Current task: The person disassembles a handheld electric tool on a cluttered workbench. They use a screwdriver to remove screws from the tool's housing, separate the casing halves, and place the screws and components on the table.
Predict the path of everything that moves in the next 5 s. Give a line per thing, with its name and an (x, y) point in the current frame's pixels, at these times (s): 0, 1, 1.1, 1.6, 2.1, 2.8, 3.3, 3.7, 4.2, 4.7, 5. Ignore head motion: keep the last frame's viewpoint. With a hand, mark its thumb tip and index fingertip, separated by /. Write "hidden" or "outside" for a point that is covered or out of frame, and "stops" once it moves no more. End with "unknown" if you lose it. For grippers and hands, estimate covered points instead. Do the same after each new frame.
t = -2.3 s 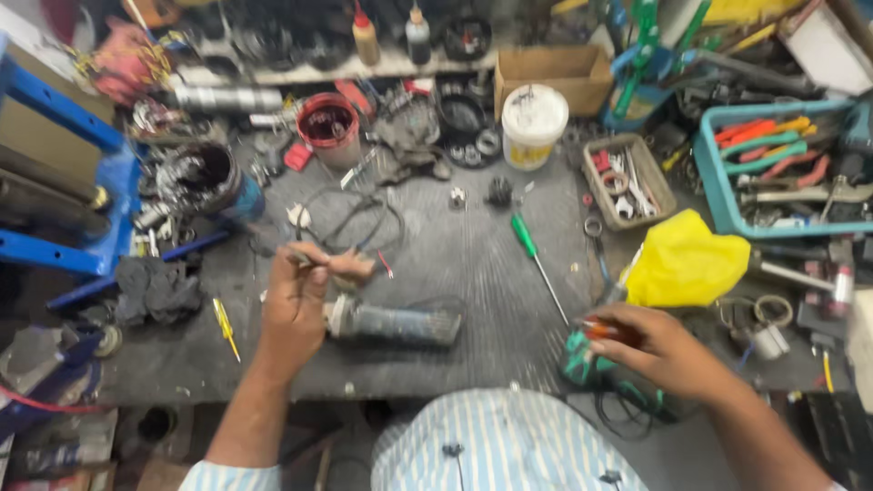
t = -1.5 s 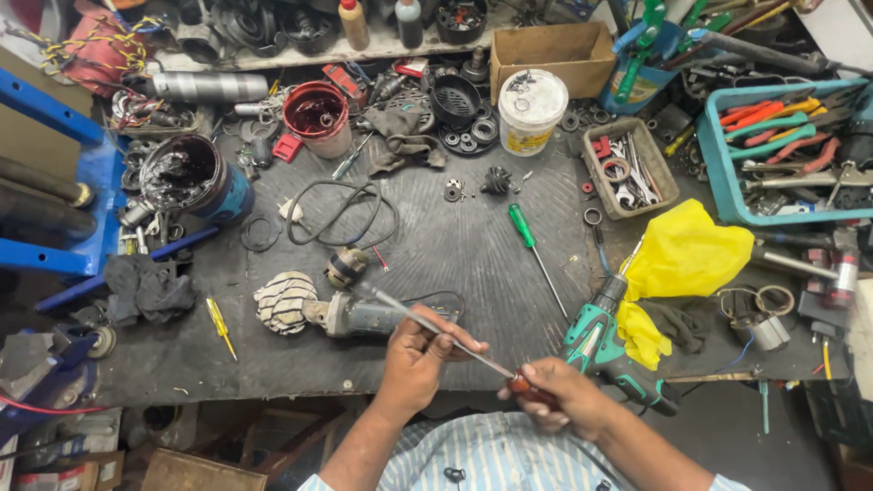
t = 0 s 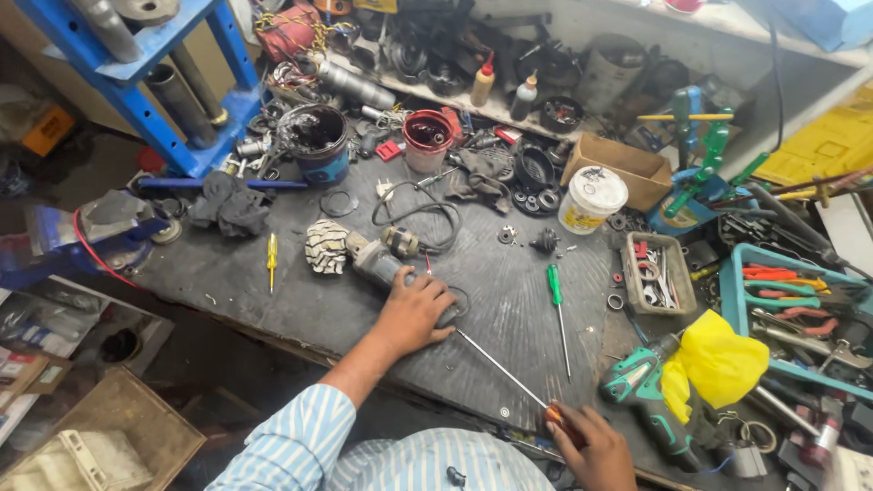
long orange-handled screwdriver: (529, 393) (517, 389) (522, 394) (516, 399) (512, 410) (515, 427) (531, 414) (529, 408) (539, 444) (544, 462) (548, 463)
angle grinder body: (386, 270) (379, 261) (382, 263) (373, 266) (366, 277) (372, 281) (378, 277) (378, 280) (393, 300) (395, 303) (400, 309)
dark grinder rear cover: (441, 310) (437, 304) (440, 307) (431, 305) (420, 318) (426, 335) (439, 324) (441, 322) (453, 344) (460, 350) (467, 355)
left hand: (453, 332)/(455, 299) (449, 324)/(452, 293) (448, 333)/(452, 294) (453, 320)/(440, 283) (441, 323)/(428, 296) (432, 353)/(441, 322) (444, 350)/(452, 319) (447, 346)/(453, 318) (469, 388)/(477, 343) (472, 383)/(469, 376) (477, 386)/(478, 382)
right hand: (545, 423)/(551, 395) (547, 422)/(539, 411) (560, 421)/(544, 426) (561, 429)/(541, 441) (552, 443)/(548, 466) (544, 463)/(526, 463) (562, 462)/(557, 419) (554, 432)/(550, 427) (564, 484)/(568, 460) (591, 483)/outside (584, 488)/outside

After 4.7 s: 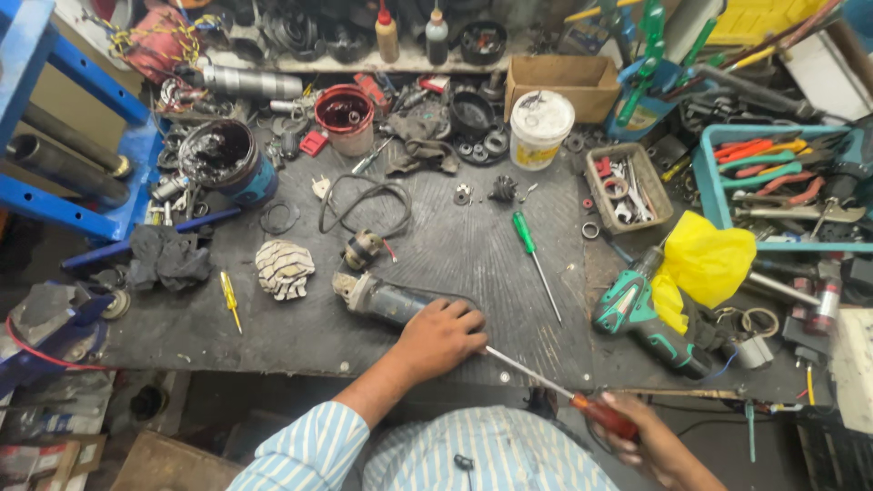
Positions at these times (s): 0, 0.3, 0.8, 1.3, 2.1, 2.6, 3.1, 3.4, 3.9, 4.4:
long orange-handled screwdriver: (562, 391) (566, 391) (566, 403) (568, 404) (568, 401) (562, 406) (566, 407) (565, 397) (682, 342) (684, 368)
angle grinder body: (390, 303) (396, 307) (396, 318) (399, 320) (399, 316) (396, 322) (392, 321) (394, 315) (458, 323) (447, 345)
dark grinder rear cover: (461, 325) (468, 328) (471, 338) (473, 340) (474, 338) (470, 344) (469, 345) (466, 336) (471, 324) (465, 344)
left hand: (479, 351)/(475, 346) (484, 352)/(484, 348) (485, 363)/(488, 358) (490, 365)/(489, 361) (491, 364)/(490, 357) (489, 368)/(490, 363) (487, 370)/(486, 364) (480, 361)/(488, 321) (501, 338)/(484, 291) (494, 343)/(476, 324)
right hand: (605, 398)/(583, 410) (600, 404)/(595, 412) (597, 415)/(585, 430) (605, 415)/(589, 433) (596, 417)/(591, 413) (604, 416)/(591, 419) (612, 412)/(590, 430) (606, 420)/(592, 419) (815, 391)/(809, 340) outside

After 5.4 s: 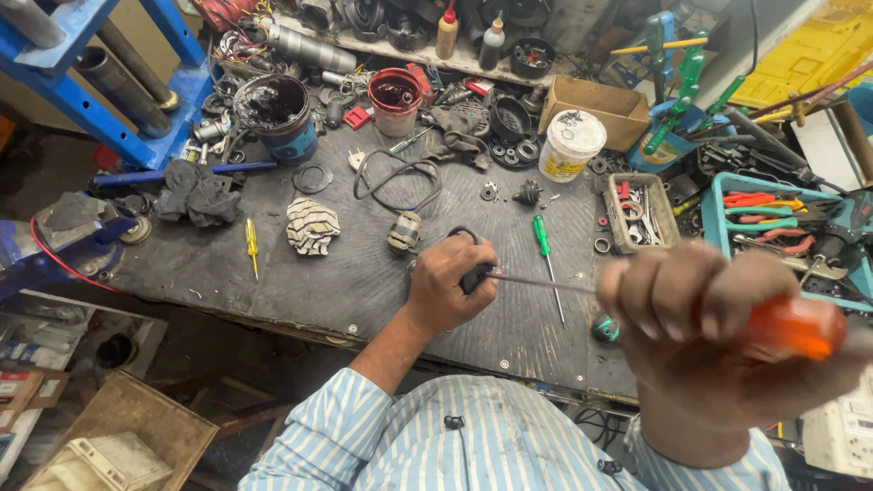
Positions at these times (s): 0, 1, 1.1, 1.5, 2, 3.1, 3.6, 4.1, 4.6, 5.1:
long orange-handled screwdriver: (641, 297) (594, 288) (571, 282) (553, 253) (514, 204) (456, 209) (495, 167) (418, 118) (427, 145) (485, 199)
angle grinder body: (458, 276) (446, 284) (438, 280) (441, 278) (430, 267) (414, 247) (419, 251) (415, 249) (417, 253) (432, 257)
dark grinder rear cover: (473, 277) (455, 281) (445, 278) (448, 274) (437, 264) (413, 239) (417, 243) (414, 242) (417, 250) (438, 251)
left hand: (496, 274)/(489, 260) (476, 274)/(469, 259) (467, 271)/(459, 256) (471, 268)/(463, 255) (461, 262)/(447, 246) (443, 240)/(429, 211) (424, 245)/(430, 218) (422, 244)/(425, 214) (428, 246)/(433, 230) (460, 253)/(453, 241)
right hand: outside/(726, 335) (861, 322)/(702, 270) (832, 338)/(675, 282) (783, 305)/(628, 229) (476, 235)/(474, 179) (435, 228)/(430, 221) (414, 208)/(424, 195) (412, 188)/(424, 172) (429, 201)/(431, 193) (516, 234)/(509, 230)

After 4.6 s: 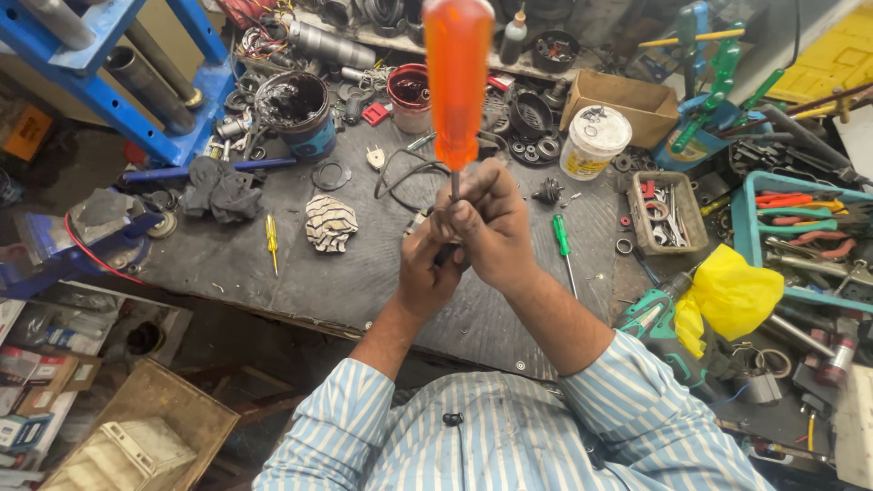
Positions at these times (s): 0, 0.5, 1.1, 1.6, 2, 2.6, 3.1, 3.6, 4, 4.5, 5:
long orange-handled screwdriver: (456, 147) (507, 199) (522, 240) stops
angle grinder body: (445, 254) (460, 258) (497, 288) (469, 286) (474, 295) (441, 309) (483, 327) (544, 349) (516, 328) (493, 288) (498, 288)
dark grinder rear cover: (445, 251) (481, 246) (568, 289) (562, 289) (551, 296) (546, 299) (532, 230) (514, 272) (446, 302) (422, 249) (430, 254)
motor stator with wires: (425, 231) (425, 231) (425, 231) (425, 231) (425, 231) (425, 231) (425, 231) (425, 231) (431, 248) (397, 224) (397, 224)
left hand: (456, 247)/(461, 231) (487, 254)/(480, 243) (523, 232)/(521, 220) (499, 204)/(487, 198) (460, 318)/(481, 278) (430, 341)/(436, 296) (486, 307)/(493, 298) (464, 289)/(471, 254) (409, 321)/(413, 279) (458, 293)/(455, 281) (477, 297)/(473, 288)
right hand: (461, 205)/(462, 197) (540, 235)/(534, 231) (533, 311)/(549, 282) (516, 325)/(530, 288) (522, 319)/(531, 297) (547, 294)/(574, 289) (529, 335)/(518, 310) (545, 391)/(547, 323) (546, 359)/(520, 308) (522, 298)/(499, 270) (525, 298)/(503, 269)

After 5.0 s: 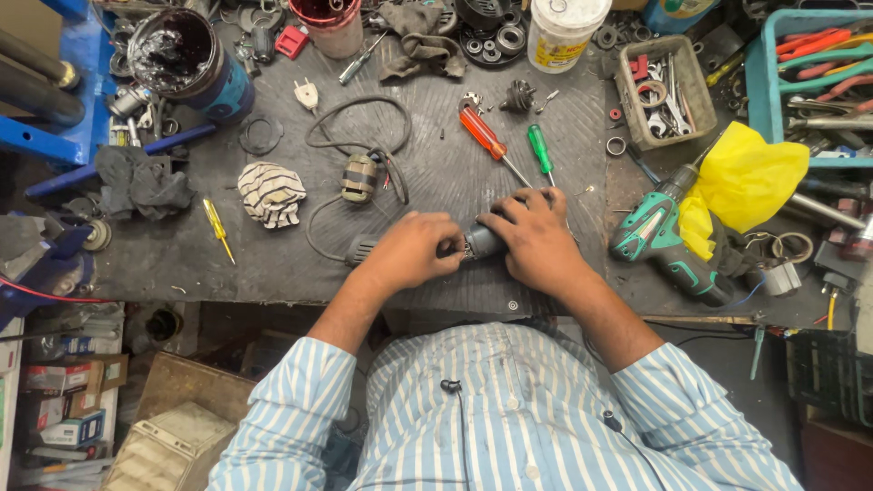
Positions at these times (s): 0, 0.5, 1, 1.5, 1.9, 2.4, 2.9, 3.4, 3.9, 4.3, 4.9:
angle grinder body: (482, 241) (482, 245) (489, 241) (475, 246) (475, 261) (476, 292) (479, 276) (482, 248) (474, 240) (481, 262) (476, 287)
left hand: (460, 257)/(453, 248) (458, 263)/(455, 247) (451, 291)/(444, 239) (425, 264)/(412, 233) (426, 285)/(416, 251) (441, 257)/(443, 249) (432, 320)/(436, 262) (411, 286)/(409, 255) (400, 249)/(395, 225) (402, 274)/(401, 250) (447, 242)/(456, 240)
right hand: (514, 246)/(484, 218) (509, 247)/(481, 219) (514, 254)/(509, 194) (526, 227)/(566, 221) (509, 262)/(538, 237) (503, 321)/(530, 276) (507, 301)/(529, 271) (524, 265)/(554, 212) (511, 273)/(545, 217) (526, 282)/(544, 241) (530, 305)/(529, 271)

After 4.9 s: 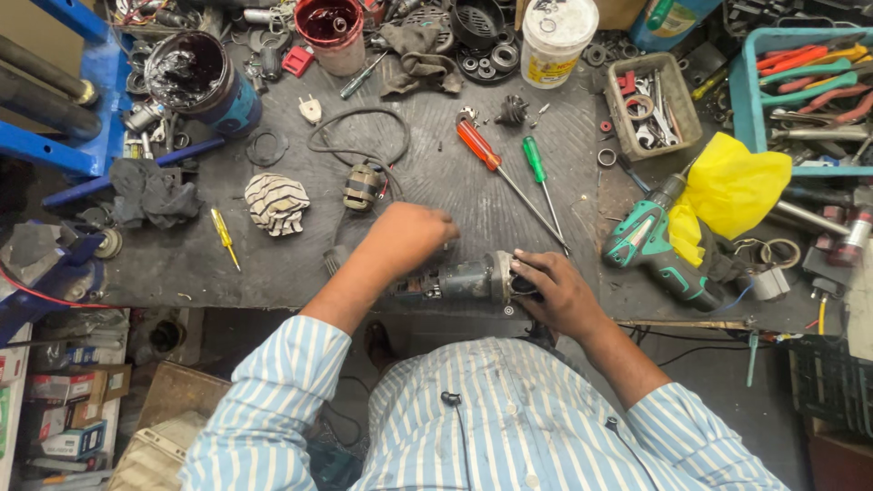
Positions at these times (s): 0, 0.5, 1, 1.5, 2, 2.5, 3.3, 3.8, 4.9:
angle grinder body: (467, 281) (466, 282) (479, 238) (490, 241) (491, 253) (488, 258) (487, 269) (486, 270) (482, 258)
small carbon brush: (449, 244) (438, 167) (438, 156) stops
left hand: (440, 239)/(448, 237) (441, 178)/(441, 176) (412, 272)/(412, 223) (450, 255)/(445, 244) (450, 265)/(446, 256) (449, 273)/(446, 263) (447, 282)/(444, 269) (449, 287)/(443, 274) (442, 271)/(440, 255)
right hand: (517, 297)/(515, 264) (515, 301)/(513, 253) (512, 266)/(539, 215) (525, 263)/(544, 212) (525, 275)/(542, 226) (522, 281)/(539, 232) (522, 286)/(537, 237) (521, 289)/(538, 241) (518, 279)/(533, 229)

